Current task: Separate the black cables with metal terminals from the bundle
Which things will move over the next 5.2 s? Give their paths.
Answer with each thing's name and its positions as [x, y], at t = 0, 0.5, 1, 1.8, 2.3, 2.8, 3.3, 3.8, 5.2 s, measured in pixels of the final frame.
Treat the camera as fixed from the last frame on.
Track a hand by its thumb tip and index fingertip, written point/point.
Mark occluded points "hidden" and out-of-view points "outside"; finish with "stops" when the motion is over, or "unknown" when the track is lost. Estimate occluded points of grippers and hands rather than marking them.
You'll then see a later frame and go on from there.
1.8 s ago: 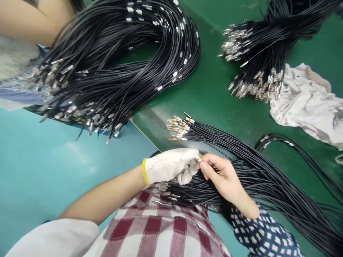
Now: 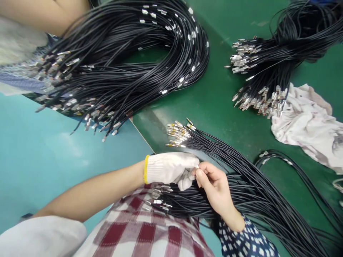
left hand: [205, 162]/[193, 173] [202, 157]/[202, 160] [204, 159]/[203, 162] [198, 157]/[200, 162] [195, 158]/[200, 162] [197, 158]/[201, 165] [202, 161]/[202, 165] [202, 169]/[200, 165] [176, 170]/[177, 171]
right hand: [197, 168]/[198, 181] [199, 166]/[197, 179] [199, 165]/[200, 181] [200, 167]/[195, 178] [198, 170]/[193, 178] [199, 169]/[195, 178] [198, 169]/[199, 182] [201, 169]/[203, 184] [196, 149]/[196, 148]

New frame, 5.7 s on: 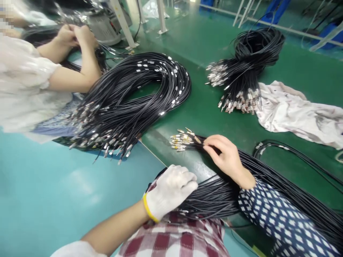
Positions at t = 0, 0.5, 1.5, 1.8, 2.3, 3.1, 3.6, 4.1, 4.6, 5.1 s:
black cable with metal terminal: [203, 145] [199, 161] [190, 163] [191, 160] [191, 161] [191, 161] [193, 159] [188, 169] [186, 169] [195, 164]
left hand: [193, 181]/[195, 183] [185, 155]/[188, 161] [190, 152]/[192, 165] [191, 151]/[190, 165] [193, 151]/[190, 166] [191, 151]/[188, 167] [193, 152]/[193, 158] [183, 166]/[182, 174] [178, 171]/[179, 174] [186, 156]/[190, 158]
right hand: [204, 145]/[202, 146] [202, 163]/[202, 165] [192, 163]/[193, 170] [191, 160]/[193, 168] [191, 161]/[193, 168] [191, 160]/[194, 168] [193, 159]/[194, 166] [188, 170]/[189, 177] [188, 169]/[190, 178] [195, 167]/[195, 178]

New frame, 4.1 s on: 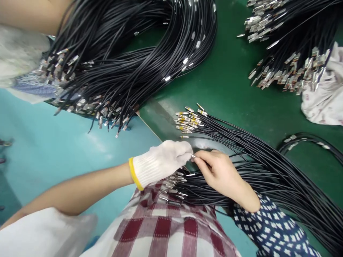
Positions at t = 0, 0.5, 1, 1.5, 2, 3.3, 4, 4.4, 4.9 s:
black cable with metal terminal: [195, 157] [192, 156] [206, 155] [207, 207] [206, 205] [225, 156] [213, 153] [211, 149] [211, 151]
left hand: [189, 153]/[187, 162] [181, 156]/[182, 159] [195, 144]/[200, 146] [199, 210]/[196, 211] [197, 212]/[193, 212] [207, 147]/[211, 145] [209, 149]/[214, 147] [214, 142]/[214, 144] [213, 143]/[214, 146]
right hand: [195, 159]/[194, 165] [194, 157]/[195, 165] [205, 159]/[202, 170] [210, 205]/[213, 220] [210, 206]/[219, 224] [226, 156]/[213, 163] [213, 154]/[206, 155] [209, 150]/[207, 163] [208, 150]/[205, 161]

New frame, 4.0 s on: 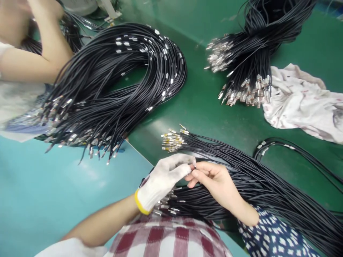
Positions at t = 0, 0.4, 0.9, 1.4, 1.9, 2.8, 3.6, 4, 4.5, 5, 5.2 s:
left hand: [190, 166]/[195, 163] [193, 159]/[195, 160] [193, 159]/[195, 162] [193, 157]/[195, 161] [188, 153]/[194, 161] [190, 153]/[195, 155] [195, 155]/[197, 160] [185, 153]/[196, 155] [191, 156]/[194, 159] [193, 158]/[196, 162] [194, 161]/[196, 164]
right hand: [191, 170]/[187, 172] [191, 166]/[191, 179] [191, 166]/[190, 177] [192, 163]/[190, 175] [193, 164]/[190, 175] [193, 164]/[190, 176] [193, 164]/[191, 175] [193, 166]/[191, 178] stops

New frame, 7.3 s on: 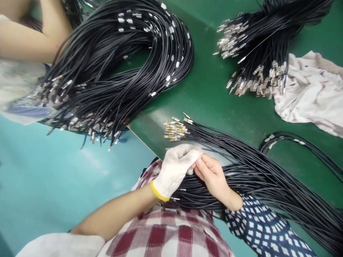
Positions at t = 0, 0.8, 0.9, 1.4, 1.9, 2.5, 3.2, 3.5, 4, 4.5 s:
black cable with metal terminal: [197, 159] [198, 157] [196, 158] [197, 157] [197, 154] [181, 187] [185, 197] [186, 193] [190, 176] [189, 161]
left hand: [200, 148]/[200, 155] [198, 148]/[200, 149] [199, 149]/[199, 151] [199, 148]/[200, 155] [196, 143]/[200, 144] [176, 186]/[172, 198] [181, 199]/[171, 210] [182, 193]/[173, 205] [190, 170]/[184, 181] [193, 151]/[184, 169]
right hand: [197, 157]/[194, 168] [197, 158]/[194, 170] [196, 159]/[193, 170] [196, 157]/[192, 167] [197, 155]/[194, 166] [181, 187]/[185, 200] [185, 198]/[189, 211] [186, 194]/[193, 209] [193, 178]/[189, 184] [189, 163]/[188, 172]

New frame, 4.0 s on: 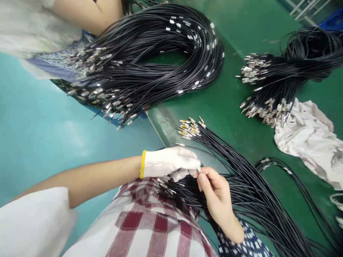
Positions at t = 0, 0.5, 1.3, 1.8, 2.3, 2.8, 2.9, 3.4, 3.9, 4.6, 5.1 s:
black cable with metal terminal: [200, 171] [202, 159] [202, 154] [202, 155] [202, 155] [202, 156] [201, 155] hidden hidden hidden hidden
black cable with metal terminal: [188, 146] hidden hidden hidden hidden hidden hidden [190, 145] [191, 153] [189, 148] [183, 150]
left hand: [206, 164]/[195, 174] [210, 150]/[196, 164] [210, 151]/[197, 157] [210, 150]/[196, 156] [209, 152]/[195, 156] [210, 152]/[196, 157] [209, 151]/[196, 157] [187, 172]/[192, 167] [179, 143]/[180, 149] [183, 141]/[182, 149] [183, 142]/[180, 149]
right hand: [200, 175]/[194, 180] [201, 160]/[196, 169] [201, 156]/[196, 161] [201, 156]/[196, 163] [201, 157]/[196, 164] [202, 157]/[196, 165] [200, 156]/[195, 164] [198, 156]/[196, 152] [199, 161]/[197, 162] [189, 150]/[187, 153] [184, 150]/[182, 157]

